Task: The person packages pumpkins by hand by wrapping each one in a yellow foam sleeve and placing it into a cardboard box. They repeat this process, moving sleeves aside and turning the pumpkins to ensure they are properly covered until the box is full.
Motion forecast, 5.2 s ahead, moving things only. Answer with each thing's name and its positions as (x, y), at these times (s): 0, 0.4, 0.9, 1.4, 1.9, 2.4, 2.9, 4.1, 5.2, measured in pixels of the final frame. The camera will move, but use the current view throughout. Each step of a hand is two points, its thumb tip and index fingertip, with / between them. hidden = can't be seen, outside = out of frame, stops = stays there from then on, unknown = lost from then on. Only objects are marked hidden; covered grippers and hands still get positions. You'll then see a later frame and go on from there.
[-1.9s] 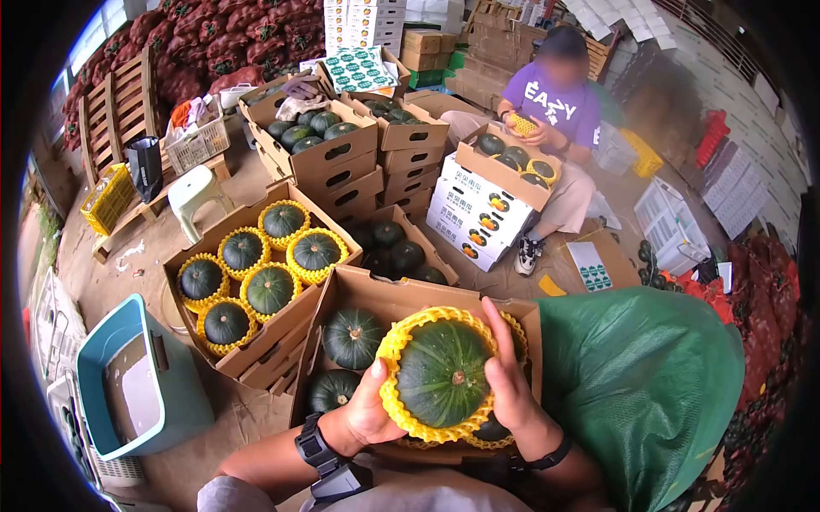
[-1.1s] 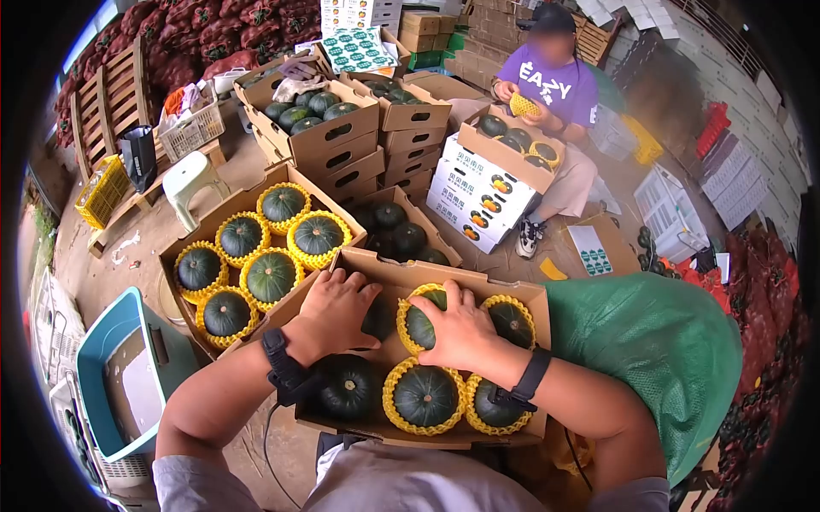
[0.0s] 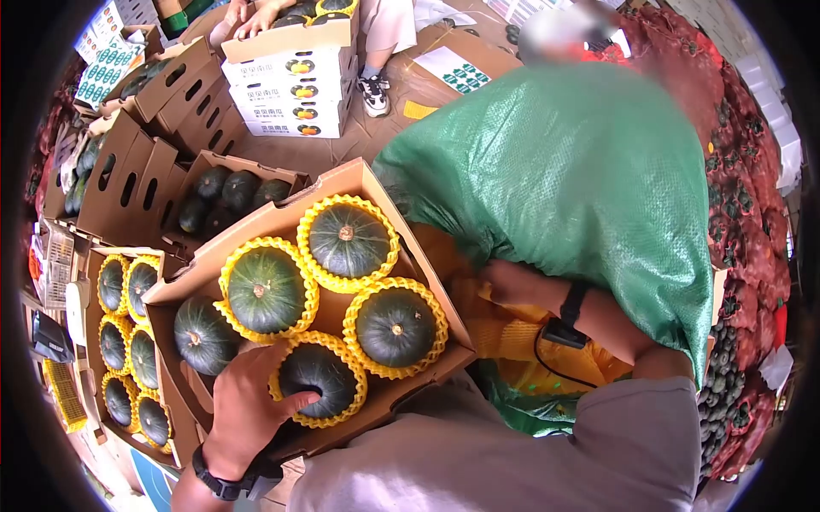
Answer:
dark green pumpkin: (205, 334) (205, 334) (205, 334) (205, 334) (205, 334) (205, 334) (205, 334) (173, 400) (167, 414)
yellow foam sleeve: hidden hidden (244, 438) (267, 468) (262, 459) (196, 449) (231, 509) hidden (170, 460)
yellow foam sleeve: hidden hidden (384, 405) (317, 277) stops
left hand: (316, 401)/(284, 348) (316, 399)/(274, 345) (282, 430)/(244, 372) (267, 454)/(239, 436) (261, 460)/(222, 440) (176, 479)/(199, 471) (230, 497)/(222, 463) (148, 480)/(142, 401) (133, 442)/(144, 381)
right hand: (487, 299)/(466, 277) (454, 300)/(445, 296) (273, 425)/(228, 383) (286, 438)/(278, 424) (293, 452)/(270, 425) (199, 303)/(187, 267) (202, 503)/(199, 453) (157, 394)/(162, 403) (218, 470)/(117, 390)

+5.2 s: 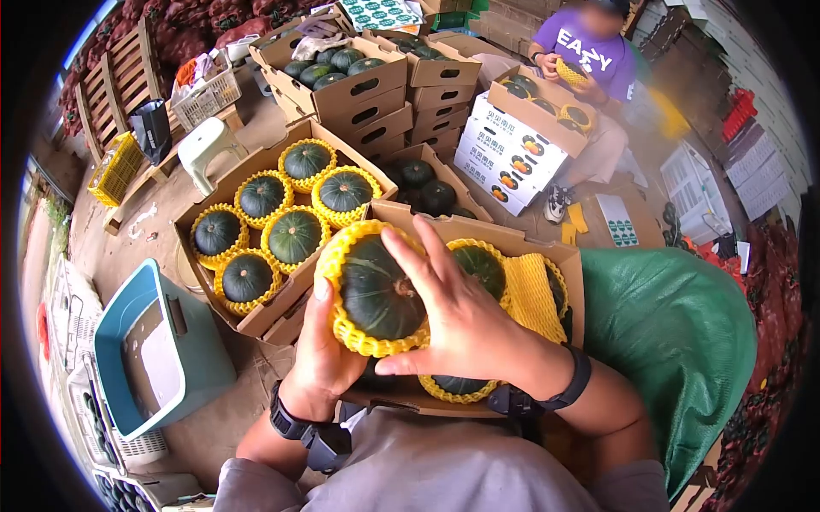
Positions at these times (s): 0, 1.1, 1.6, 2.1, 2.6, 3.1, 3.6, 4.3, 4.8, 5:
dark green pumpkin: (381, 288) (389, 266) (409, 262) (399, 260) stops
dark green pumpkin: (374, 374) (374, 374) (374, 374) (374, 374) (374, 374) (374, 374) (382, 366) (390, 357) (441, 327) (425, 322)
yellow foam sleeve: (352, 320) (388, 298) (412, 295) (393, 234) stops
yellow foam sleeve: (533, 294) (532, 308) (517, 267) (431, 372) (489, 312) (477, 302) (413, 353) (386, 309) (449, 366) (434, 365)
left hand: (310, 274)/(362, 249) (341, 278)/(351, 237) (417, 273)/(401, 233) (445, 393)/(404, 360) (459, 337)/(479, 341) (461, 375)/(456, 331) (366, 339)/(361, 299) (342, 325)/(375, 287) (402, 302)/(394, 249) (379, 296)/(357, 247)
right hand: (385, 362)/(393, 232) (508, 294)/(510, 254) (524, 282)/(520, 233) (484, 384)/(458, 351) (540, 261)/(525, 236) (544, 286)/(490, 263) (452, 354)/(442, 329) (439, 314)/(416, 287) (480, 288)/(475, 265) (449, 312)/(443, 259)

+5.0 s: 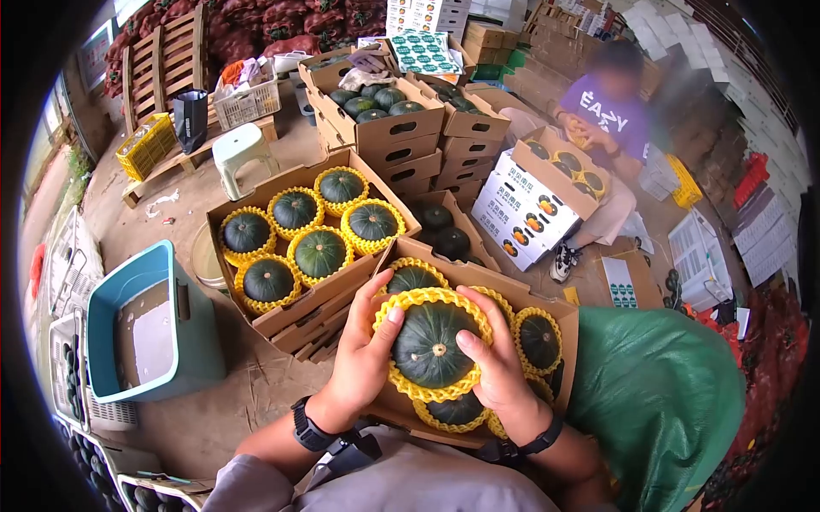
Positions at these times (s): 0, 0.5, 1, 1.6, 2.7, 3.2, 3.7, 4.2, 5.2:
dark green pumpkin: (433, 344) (411, 349) (387, 370) (250, 257) stops
yellow foam sleeve: (433, 387) (382, 365) (363, 376) (267, 266) stops
brown cardboard box of pumpkins: (464, 346) (464, 346) (464, 346) (451, 354) (298, 211) (317, 208) stops
yellow foam sleeve: hidden hidden hidden hidden (468, 292) (468, 292) (468, 274) (525, 313) (405, 294)
left hand: (400, 313)/(386, 269) (353, 308)/(412, 305) (349, 391)/(351, 332) (333, 401)/(348, 342) (219, 288)/(214, 251) unknown
right hand: (458, 334)/(458, 291) (403, 421)/(431, 308) (385, 410)/(387, 333) (589, 374)/(603, 345) outside unknown

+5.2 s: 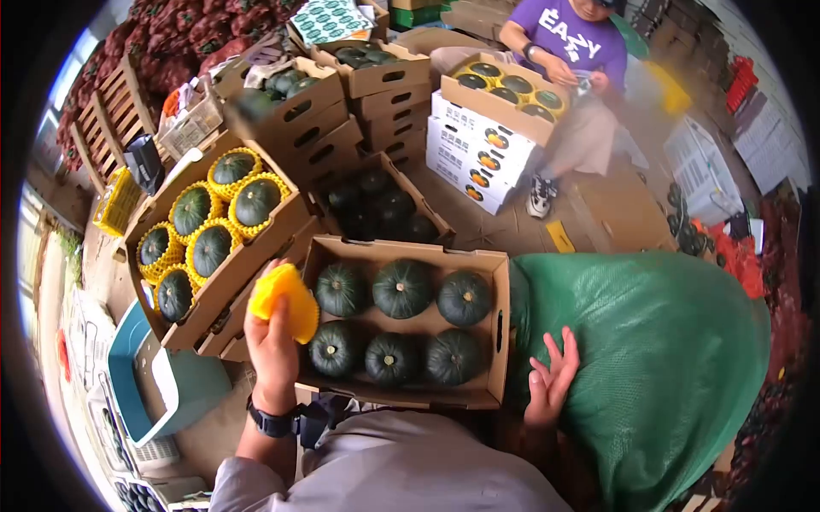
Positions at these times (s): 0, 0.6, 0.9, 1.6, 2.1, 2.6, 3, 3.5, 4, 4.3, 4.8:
yellow foam sleeve: (284, 301) (371, 392) (388, 408) (507, 328) (415, 336) (383, 371) (360, 343) (365, 316) (373, 311) (401, 306) (395, 315)
dark green pumpkin: (454, 357) (454, 357) (454, 357) (454, 357) (454, 357) (443, 344) (432, 330) (415, 308) (410, 348) (399, 339) (400, 353)
left hand: (278, 295)/(275, 266) (372, 388)/(370, 381) (396, 389)/(377, 384) (130, 196)/(116, 174) (365, 342)/(379, 341) (371, 359)/(364, 355) (253, 350)/(374, 302) (399, 365)/(380, 293) (382, 371)/(386, 307) (391, 357)/(365, 290) (326, 309)/(395, 315)
right hand: (533, 372)/(570, 332) (495, 382)/(464, 360) (401, 412)/(387, 385) (506, 342)/(523, 342) (444, 320)/(454, 296) (432, 325)/(397, 326) (396, 362)/(396, 334) (439, 335)/(447, 296) (435, 329)/(442, 320) (435, 336)/(450, 312) (431, 356)/(437, 302)

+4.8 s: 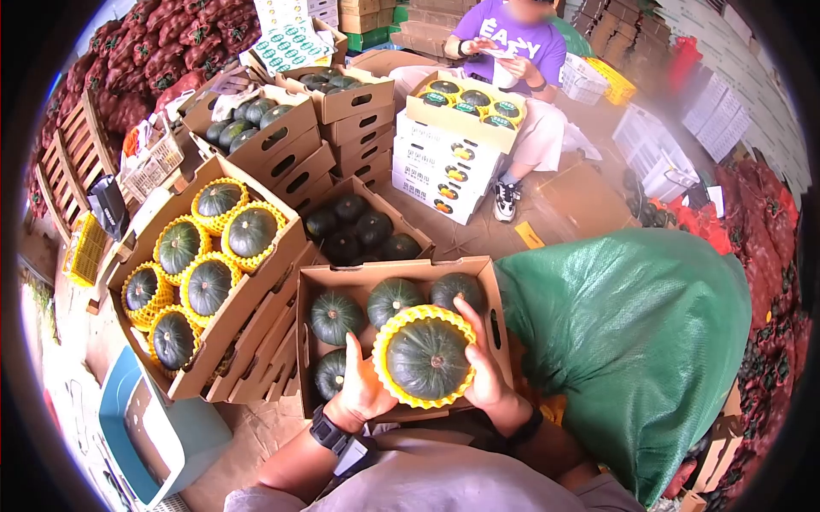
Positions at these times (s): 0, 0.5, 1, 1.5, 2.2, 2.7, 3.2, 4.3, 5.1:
yellow foam sleeve: (424, 320) (445, 360) (474, 385) (474, 385) (445, 375) (441, 375) (459, 350) stops
dark green pumpkin: (427, 358) (459, 366) (471, 363) (471, 363) (459, 366) (456, 368) (465, 367) stops
yellow foam sleeve: hidden hidden hidden hidden (355, 369) (349, 373) (320, 358) (475, 352) (492, 321)
large green woven sack: (634, 339) (634, 339) (655, 328) (655, 319) stops
left hand: (349, 329)/(416, 323) (406, 405)/(407, 348) (414, 408)/(416, 350) (419, 396)/(419, 348) (353, 359)/(331, 306) (350, 372)/(335, 358) (313, 361)/(315, 344) (468, 369)/(466, 335) (444, 352)/(432, 332)
right hand: (466, 350)/(455, 303) (453, 385)/(453, 348) (618, 275)/(606, 259) (503, 342)/(501, 338) (452, 363)/(456, 334) (455, 395)/(440, 350) (546, 353)/(546, 343) (479, 349)/(485, 339) (483, 349)/(473, 334)

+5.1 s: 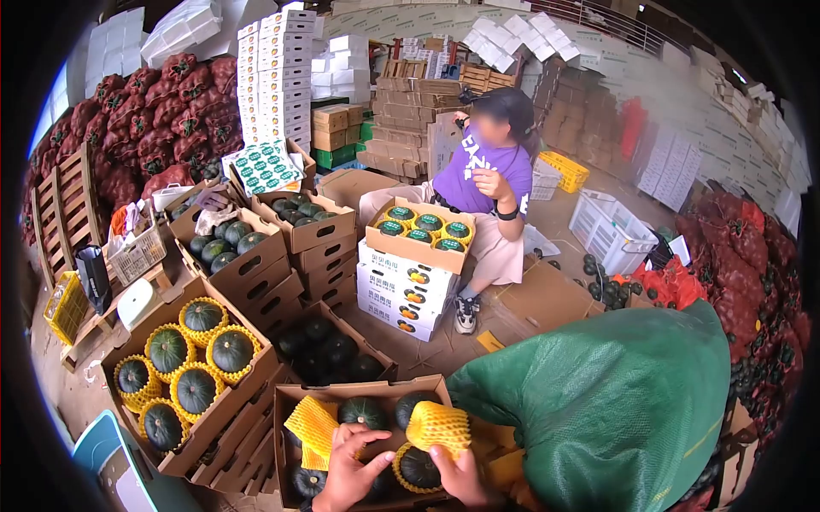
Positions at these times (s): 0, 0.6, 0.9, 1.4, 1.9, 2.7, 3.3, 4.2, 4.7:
yellow foam sleeve: (438, 428) (408, 478) (356, 460) (238, 478) (252, 480) (282, 372) (253, 418) (305, 414) (332, 433)
left hand: (393, 454)/(382, 439) (367, 485)/(380, 475) (317, 489)/(361, 435) (301, 476)/(313, 437) (300, 480)/(308, 443) (327, 437)/(300, 340) (248, 444)/(239, 386) (292, 428)/(290, 393) (335, 440)/(335, 412)
right hand: (431, 450)/(422, 439) (427, 452)/(405, 450) (394, 461)/(382, 431) outside outside/(471, 493) (362, 443)/(380, 318) (430, 467)/(418, 422) (406, 437)/(406, 406) (407, 428)/(408, 394)

